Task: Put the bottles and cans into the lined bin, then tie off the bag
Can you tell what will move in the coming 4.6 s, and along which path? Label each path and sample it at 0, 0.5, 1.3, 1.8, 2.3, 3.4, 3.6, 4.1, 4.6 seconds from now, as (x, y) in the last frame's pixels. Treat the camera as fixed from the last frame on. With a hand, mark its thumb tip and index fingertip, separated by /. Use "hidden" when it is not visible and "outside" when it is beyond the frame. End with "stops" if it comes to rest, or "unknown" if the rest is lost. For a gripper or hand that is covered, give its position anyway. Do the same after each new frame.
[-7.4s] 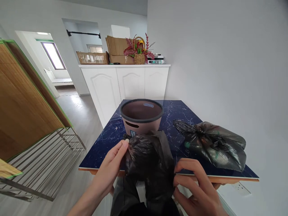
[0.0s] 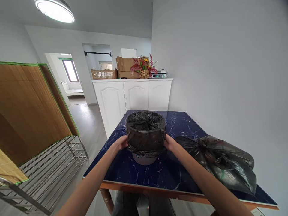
mauve plastic waste bin: (145, 148) (145, 148) (145, 148) (145, 148) (143, 147) (186, 127) (190, 128) stops
black bin liner: (145, 132) (146, 132) (144, 130) (143, 127) (142, 134) (188, 116) (193, 117) stops
translucent black garbage bag: (223, 162) (223, 162) (223, 162) (223, 162) (223, 162) (223, 162) (223, 162) (223, 162) (200, 156)
right hand: (156, 129)/(153, 130) (159, 115)/(157, 113) (135, 126)/(132, 121) (139, 158)/(127, 140) (147, 137)/(144, 135) (187, 112)/(188, 111) (190, 112)/(191, 110) (216, 147)/(213, 132) (215, 160)/(210, 143)

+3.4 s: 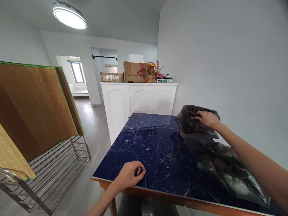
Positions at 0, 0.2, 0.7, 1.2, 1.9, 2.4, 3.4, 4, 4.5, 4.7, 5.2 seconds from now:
black bin liner: (196, 121) (201, 122) stops
translucent black garbage bag: (227, 171) (227, 171) (227, 171) (214, 160) (167, 152) (165, 158) (163, 158) (161, 156) (160, 153) (160, 151) (157, 153)
left hand: (144, 172)/(144, 173) (145, 172)/(144, 173) (145, 170)/(144, 173) (146, 169)/(144, 172) (144, 158)/(144, 159) (151, 151)/(149, 149) (149, 143)/(149, 143) (143, 140)/(144, 137) (142, 137)/(140, 138) (139, 129)/(140, 133) (138, 124)/(141, 126)
right hand: (195, 117)/(196, 115) (198, 117)/(199, 115) (226, 153)/(222, 138) (225, 167)/(220, 149) (174, 156)/(172, 144) (160, 145)/(157, 145) (162, 141)/(159, 139) (163, 140)/(161, 140) (173, 136)/(174, 137) (177, 129)/(178, 129) (151, 139)/(147, 135)

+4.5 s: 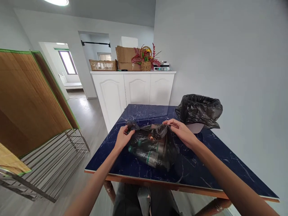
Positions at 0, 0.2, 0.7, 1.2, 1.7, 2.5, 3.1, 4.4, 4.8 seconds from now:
translucent black garbage bag: (152, 146) (152, 143) (150, 145) (149, 153) (150, 155) (150, 154) (148, 158) stops
clear bottle with teal cap: hidden hidden hidden hidden (143, 159) (143, 160) (114, 133) (118, 122) (117, 122)
left hand: (135, 129)/(133, 130) (131, 120)/(133, 125) (129, 115)/(134, 118) (140, 146)/(146, 138) (128, 156)/(123, 165) (131, 161)/(131, 155) (93, 129)/(94, 126) (121, 115)/(114, 111) (121, 135)/(120, 135)
right hand: (167, 127)/(167, 128) (171, 119)/(172, 119) (144, 131)/(139, 127) (158, 172)/(158, 174) (165, 177)/(164, 176) (171, 178)/(163, 174) (171, 173)/(163, 167) (153, 153)/(150, 143) (152, 159)/(149, 144)

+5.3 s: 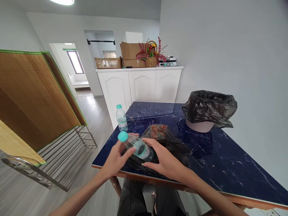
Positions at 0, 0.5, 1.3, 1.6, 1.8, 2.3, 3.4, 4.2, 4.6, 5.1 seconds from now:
translucent black garbage bag: (162, 147) (158, 151) (168, 149) (168, 149) (168, 149) (158, 152) (155, 151) stops
clear bottle with teal cap: (136, 146) (110, 127) (113, 124) stops
orange soda can: hidden hidden (155, 139) (149, 146) (139, 150) (106, 140) (107, 136) stops
orange soda can: hidden hidden (157, 128) (157, 128) (157, 128) (157, 128) (154, 131) (133, 118) (129, 119) (128, 116)
left hand: (135, 145)/(137, 135) (114, 122)/(109, 120) (114, 132)/(106, 124) (143, 158)/(140, 143) (146, 158)/(141, 141) (111, 140)/(102, 134) (120, 150)/(114, 143) (118, 145)/(102, 138) (117, 145)/(100, 138) (117, 145)/(99, 139)
right hand: (144, 163)/(141, 140) (167, 153)/(158, 144) (161, 143)/(154, 136) (151, 157)/(148, 137) (142, 162)/(142, 139) (161, 149)/(155, 144) (158, 134)/(157, 130) (133, 121)/(138, 112) (131, 122)/(134, 115) (133, 125)/(134, 114)

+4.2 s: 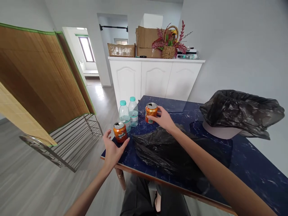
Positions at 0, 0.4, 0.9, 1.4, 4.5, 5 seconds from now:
translucent black garbage bag: (171, 153) (171, 153) (171, 153) (174, 152) (214, 166) (183, 168)
orange soda can: (151, 113) (143, 113) (142, 110) stops
left hand: (128, 139)/(112, 129) (127, 139)/(110, 130) (127, 139)/(109, 130) (147, 141)/(149, 134) (136, 131)/(132, 141) (149, 159)/(154, 144)
right hand: (147, 116)/(152, 106) (142, 116)/(145, 109) (144, 120)/(145, 108) (200, 156)/(193, 135) unknown

